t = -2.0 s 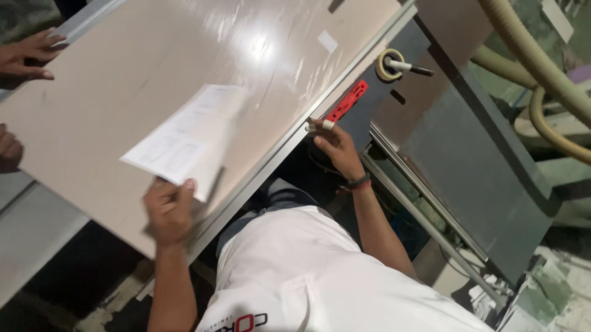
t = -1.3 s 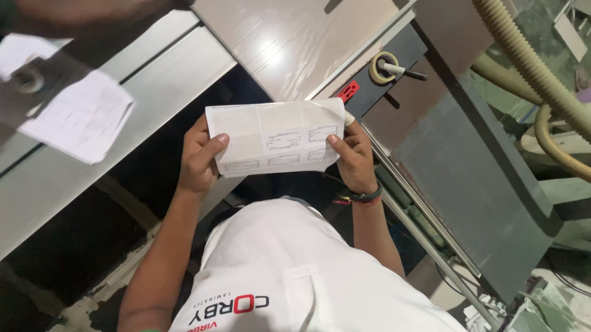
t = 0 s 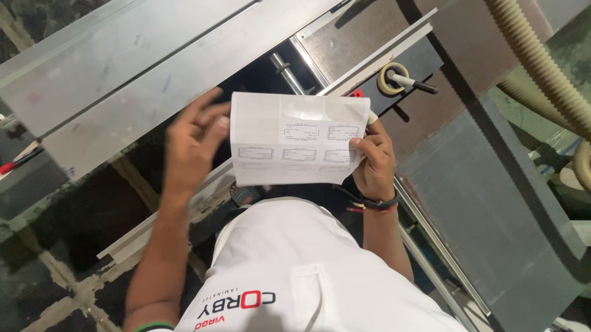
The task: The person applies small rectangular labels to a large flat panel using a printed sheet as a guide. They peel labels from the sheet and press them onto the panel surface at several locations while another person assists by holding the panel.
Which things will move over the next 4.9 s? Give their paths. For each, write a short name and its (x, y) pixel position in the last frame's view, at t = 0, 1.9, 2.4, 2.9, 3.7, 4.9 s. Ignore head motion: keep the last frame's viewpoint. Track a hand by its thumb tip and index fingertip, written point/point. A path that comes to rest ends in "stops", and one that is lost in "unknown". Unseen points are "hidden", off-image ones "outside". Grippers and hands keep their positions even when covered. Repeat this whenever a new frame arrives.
white printed label sheet: (298, 138) (307, 127) (316, 139) (309, 134) (248, 124) (253, 128)
grey saw fence with aluminium rail and lever: (371, 100) (371, 100) (371, 100) (371, 100) (371, 100) (361, 106)
left hand: (223, 123)/(218, 94) outside unknown
right hand: (355, 141)/(352, 107) (367, 126)/(364, 89) (362, 142)/(360, 113) (356, 139)/(353, 111) (340, 168)/(330, 173) (346, 161)/(326, 164)

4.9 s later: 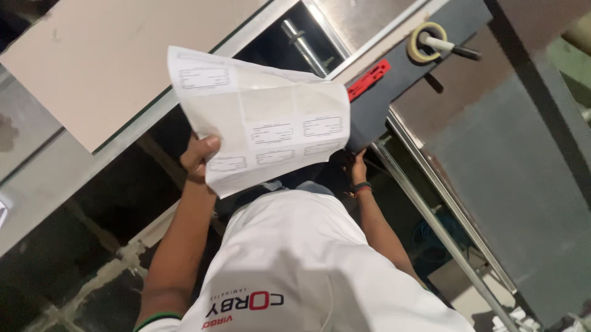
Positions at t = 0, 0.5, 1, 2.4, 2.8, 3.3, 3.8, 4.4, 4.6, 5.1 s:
white printed label sheet: (259, 120) (255, 116) (252, 123) (267, 120) (273, 120) (274, 118) (253, 120) (329, 145) (318, 133) (303, 142)
left hand: (214, 142)/(224, 106) (207, 150)/(217, 110) (201, 154)/(213, 107) (219, 152)/(230, 114) (234, 164)/(238, 120) (232, 167)/(236, 125) (217, 129)/(208, 105) (296, 173)/(315, 161) (285, 167)/(306, 154) (273, 162)/(289, 146)
right hand: (366, 140)/(345, 141) (363, 136)/(346, 136) (358, 134)/(344, 137) (353, 152)/(352, 163) (359, 136)/(351, 125) (327, 115)/(326, 85) (304, 115)/(304, 89) (378, 149)/(386, 138) (391, 144)/(398, 135) (461, 46)/(469, 46)

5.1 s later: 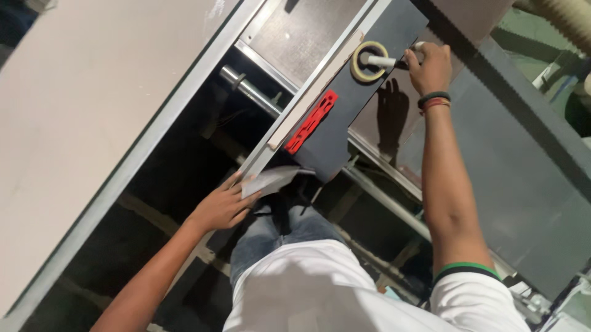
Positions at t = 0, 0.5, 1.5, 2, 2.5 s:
white printed label sheet: (272, 181) (266, 211) (261, 228) (258, 233) (256, 233)
grey saw fence with aluminium rail and lever: (337, 111) (335, 105) (331, 76) (327, 71) (325, 74)
left hand: (246, 210)/(259, 189) (235, 232)/(235, 231) (222, 239)/(236, 225) (213, 246)/(226, 234) (216, 241)/(229, 231)
right hand: (405, 51)/(414, 49) (404, 63)/(407, 64) (403, 64)/(406, 71) (399, 58)/(403, 65) (404, 61)/(403, 65)

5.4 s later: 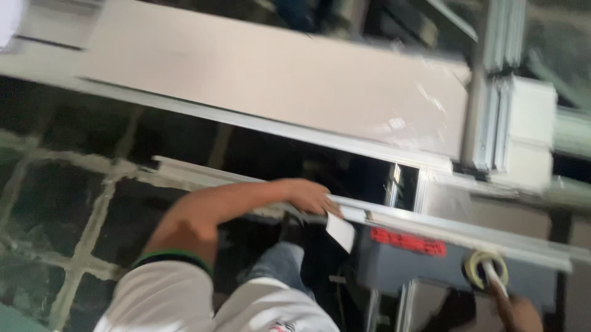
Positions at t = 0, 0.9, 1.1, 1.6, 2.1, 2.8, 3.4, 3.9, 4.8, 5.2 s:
white printed label sheet: (340, 231) (290, 254) (286, 255) (293, 252) (290, 253) (324, 173) (296, 200) (271, 230) (283, 214) (301, 178)
grey saw fence with aluminium rail and lever: (434, 258) (412, 281) (410, 283) (415, 280) (415, 278) (429, 261) stops
left hand: (315, 213)/(312, 210) (264, 228)/(282, 232) (259, 231)/(280, 237) (267, 228)/(293, 230) (264, 231)/(276, 237) (315, 135)/(330, 134) (293, 203)/(293, 203) (266, 218)/(255, 224) (278, 214)/(267, 224) (294, 177)/(297, 177)
right hand: (491, 277)/(504, 306) (464, 313)/outside (459, 320)/outside (459, 324)/outside (455, 319)/outside (319, 330)/(310, 317) (329, 287)/(320, 276) (349, 275)/(341, 266) (353, 271)/(347, 264) (342, 267)/(336, 267)

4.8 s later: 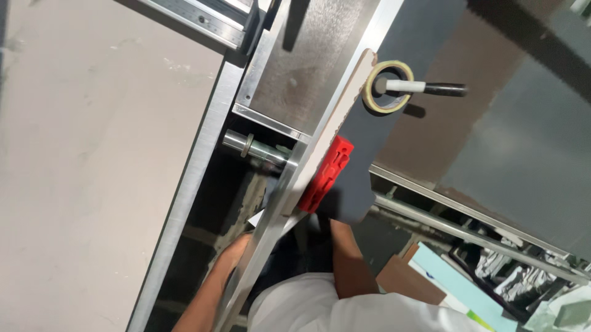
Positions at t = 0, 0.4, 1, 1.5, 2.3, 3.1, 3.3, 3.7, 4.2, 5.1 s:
white printed label sheet: (260, 219) (223, 204) (186, 265) (168, 323) outside outside outside outside outside outside
left hand: (260, 229)/(268, 235) (220, 217)/(221, 205) (187, 283)/(179, 269) outside/(174, 329) outside outside outside outside outside outside
right hand: (334, 167)/(326, 168) (327, 181)/(326, 183) (350, 233)/(350, 233) (307, 216)/(303, 210) (208, 221)/(200, 210) outside (197, 321)/(186, 325) (191, 306)/(188, 294) (205, 305)/(204, 296) (257, 313)/(201, 293)

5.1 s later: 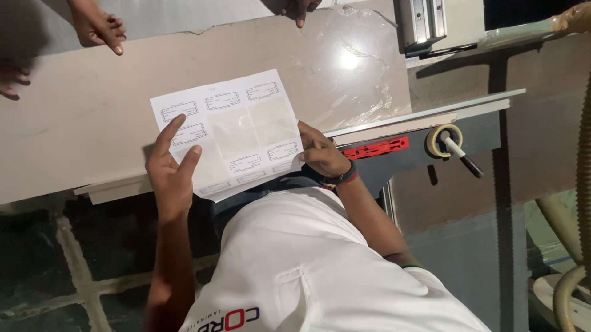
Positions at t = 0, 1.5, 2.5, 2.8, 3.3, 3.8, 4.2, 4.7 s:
white printed label sheet: (229, 134) (254, 144) (263, 146) (280, 148) (290, 160) (302, 178) (317, 190) (355, 200)
left hand: (200, 148)/(184, 117) (227, 159)/(241, 139) (253, 176)/(265, 156) (259, 179)/(263, 171) (253, 167)/(291, 149) (270, 208)/(279, 194) (264, 214)/(268, 210) (311, 211)/(312, 208)
right hand: (303, 161)/(279, 121) (278, 151)/(283, 113) (306, 150)/(307, 136) (319, 159)/(319, 148) (328, 170)/(335, 158) (337, 216)/(340, 206) (353, 231)/(354, 223) (393, 231)/(393, 228)

